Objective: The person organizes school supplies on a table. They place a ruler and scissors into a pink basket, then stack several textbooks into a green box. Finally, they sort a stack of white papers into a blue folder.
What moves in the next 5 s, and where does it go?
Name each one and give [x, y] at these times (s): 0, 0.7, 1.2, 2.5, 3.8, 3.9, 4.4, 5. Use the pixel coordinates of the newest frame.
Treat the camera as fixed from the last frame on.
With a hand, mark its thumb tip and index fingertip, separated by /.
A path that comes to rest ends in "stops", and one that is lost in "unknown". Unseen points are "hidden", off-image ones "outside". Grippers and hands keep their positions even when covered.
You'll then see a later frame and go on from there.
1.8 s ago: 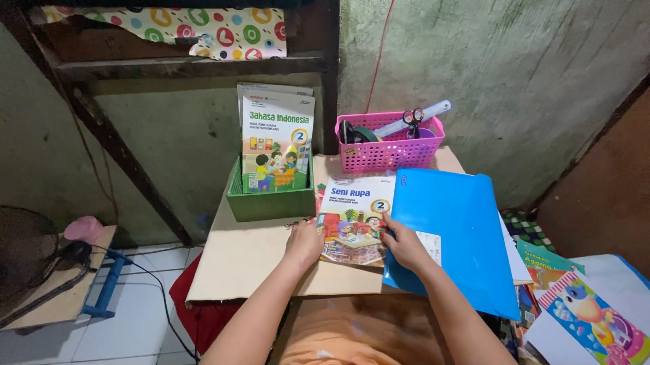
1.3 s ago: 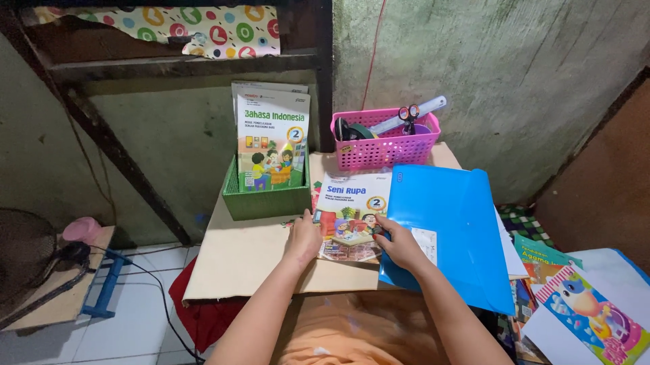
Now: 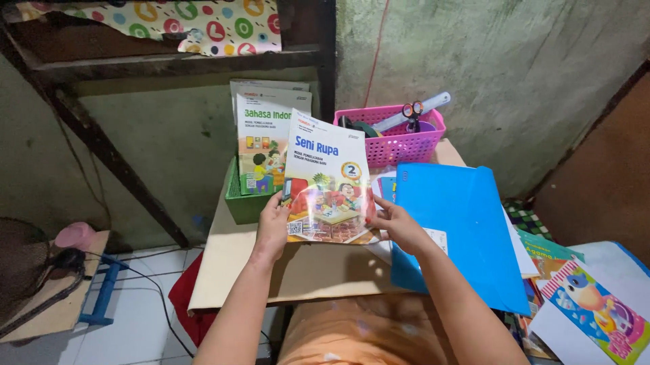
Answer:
white Seni Rupa textbook: [327, 180] [283, 146] [275, 138] [279, 146] [269, 140] [269, 144] [275, 155] [272, 152]
left hand: [289, 209]/[290, 190] [254, 173]/[254, 154] [243, 167]/[243, 153] [258, 144]/[244, 137] [243, 162]/[231, 148] [248, 166]/[236, 152] [244, 176]/[238, 159] [274, 173]/[253, 154]
right hand: [362, 220]/[369, 195] [325, 186]/[328, 150] [311, 180]/[320, 149] [299, 142]/[314, 122] [301, 154]/[300, 135] [300, 157]/[300, 139] [310, 164]/[312, 142] [331, 178]/[337, 148]

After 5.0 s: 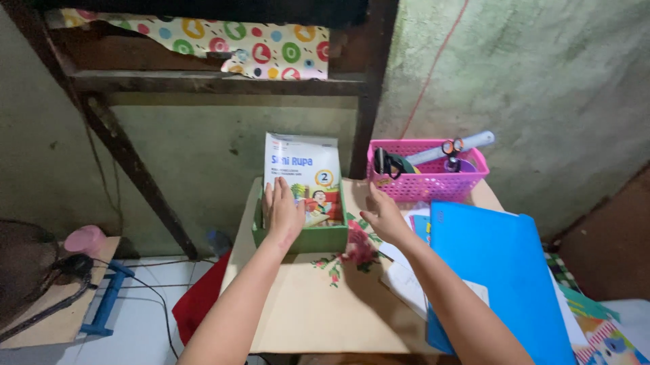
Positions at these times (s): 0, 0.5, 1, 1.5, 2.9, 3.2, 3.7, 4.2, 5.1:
blue plastic folder: [496, 279] [496, 279] [481, 288] [489, 305] [329, 314] [324, 325] [320, 328] [308, 326] [319, 326]
left hand: [303, 203]/[282, 181] [393, 258]/[379, 225] [435, 306]/[423, 277] [424, 315]/[410, 278] [303, 348]/[292, 325] outside outside outside/[341, 364] [408, 327]/[395, 294]
right hand: [361, 214]/[370, 182] [465, 263]/[484, 233] [526, 320]/[535, 297] [539, 348]/[550, 312] [394, 303]/[377, 264] [382, 280]/[360, 250] [373, 277]/[348, 253] [355, 281]/[344, 264] [506, 313]/[519, 296]

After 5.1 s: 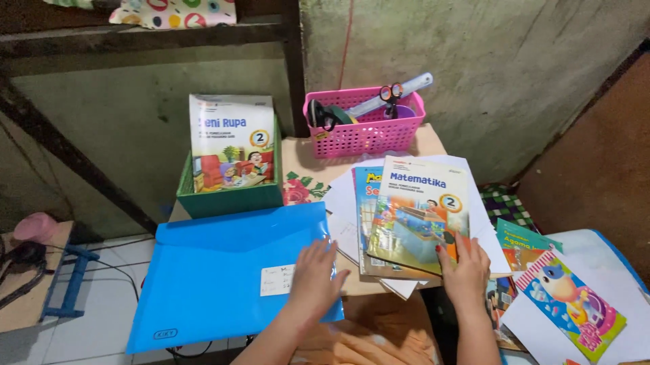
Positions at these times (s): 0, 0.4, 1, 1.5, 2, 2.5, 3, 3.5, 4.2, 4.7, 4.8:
Matematika textbook: [418, 215] [420, 217] [413, 236] [380, 226] [297, 184] [234, 144] [232, 135] [242, 145] [237, 146] [231, 147] [231, 147]
left hand: [348, 271]/[335, 242] [379, 270]/[366, 243] [369, 265]/[373, 246] [346, 270]/[334, 238] [267, 243]/[253, 211] [210, 197]/[197, 166] [207, 180]/[200, 157] [211, 191]/[207, 171] [230, 181]/[210, 164] [294, 202]/[272, 175] [307, 204]/[287, 178]
right hand: [443, 249]/[457, 232] [441, 258]/[455, 238] [445, 275]/[449, 260] [417, 273]/[431, 243] [343, 231]/[348, 195] [280, 184]/[281, 151] [266, 176]/[269, 148] [272, 178]/[282, 155] [282, 175]/[291, 153] [342, 194]/[350, 166] [357, 201]/[366, 172]

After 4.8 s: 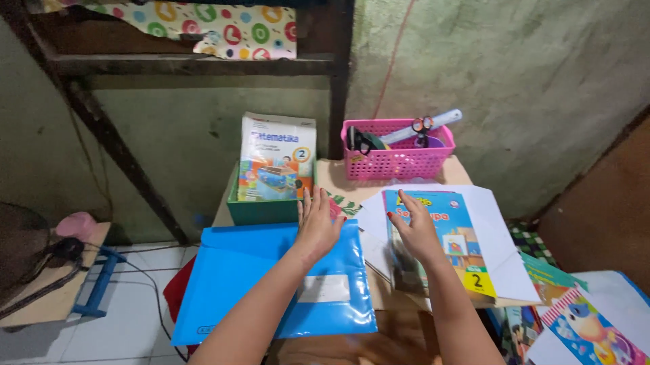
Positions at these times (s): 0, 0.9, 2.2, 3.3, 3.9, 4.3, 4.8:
blue Maestro Seni Rupa textbook: [439, 241] [426, 244] [435, 242] [334, 200] [289, 158] [278, 153] [275, 153]
left hand: [343, 217]/[324, 192] [410, 277]/[388, 246] [402, 271]/[405, 242] [298, 243]/[291, 214] [253, 206]/[250, 169] [241, 191]/[246, 160] [241, 190]/[247, 161]
right hand: [390, 217]/[399, 192] [468, 264]/[475, 249] [470, 270]/[476, 249] [374, 224]/[375, 207] [325, 178]/[322, 164] [310, 173]/[307, 163] [309, 173]/[301, 167]

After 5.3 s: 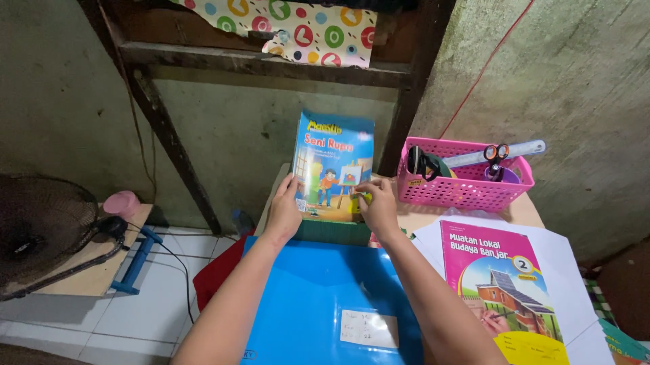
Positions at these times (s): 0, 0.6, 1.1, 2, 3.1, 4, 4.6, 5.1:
pink Muatan Lokal textbook: [501, 292] [501, 292] [501, 292] [534, 315] [550, 324] [442, 255] [343, 173] [333, 168]
left hand: [293, 206]/[297, 177] [308, 201]/[295, 192] [372, 241]/[353, 205] [469, 353]/[447, 297] [468, 346]/[453, 307] [379, 294]/[366, 252] [300, 225]/[303, 182] [302, 211]/[301, 178]
right hand: [359, 197]/[356, 191] [366, 201]/[361, 198] [419, 225]/[419, 206] [516, 318]/[519, 296] [545, 358]/[547, 336] [463, 303]/[465, 261] [365, 220]/[376, 185] [348, 212]/[362, 187]

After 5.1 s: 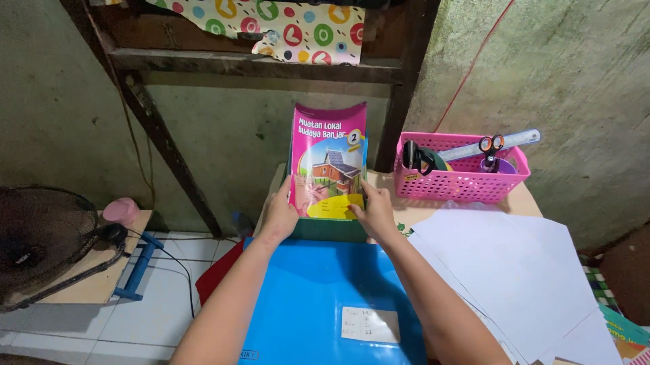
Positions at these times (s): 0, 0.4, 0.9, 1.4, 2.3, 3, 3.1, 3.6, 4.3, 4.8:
white paper sheets: [503, 286] [503, 286] [503, 286] [503, 286] [503, 286] [507, 280] [508, 279] [497, 282] [516, 294] [514, 294]
left hand: [299, 208]/[297, 176] [300, 202]/[298, 191] [303, 205]/[295, 185] [349, 222]/[339, 194] [444, 283]/[438, 250] [454, 305]/[442, 278] [457, 306]/[444, 280] [425, 255]/[410, 241] [434, 263]/[434, 256] [424, 265]/[424, 257]
right hand: [346, 208]/[359, 183] [347, 208]/[358, 185] [351, 208]/[366, 185] [382, 226]/[399, 196] [492, 290]/[514, 264] [511, 307]/[528, 295] [512, 307]/[528, 296] [515, 330]/[534, 304] [571, 352]/[606, 336] [599, 348]/[618, 325]

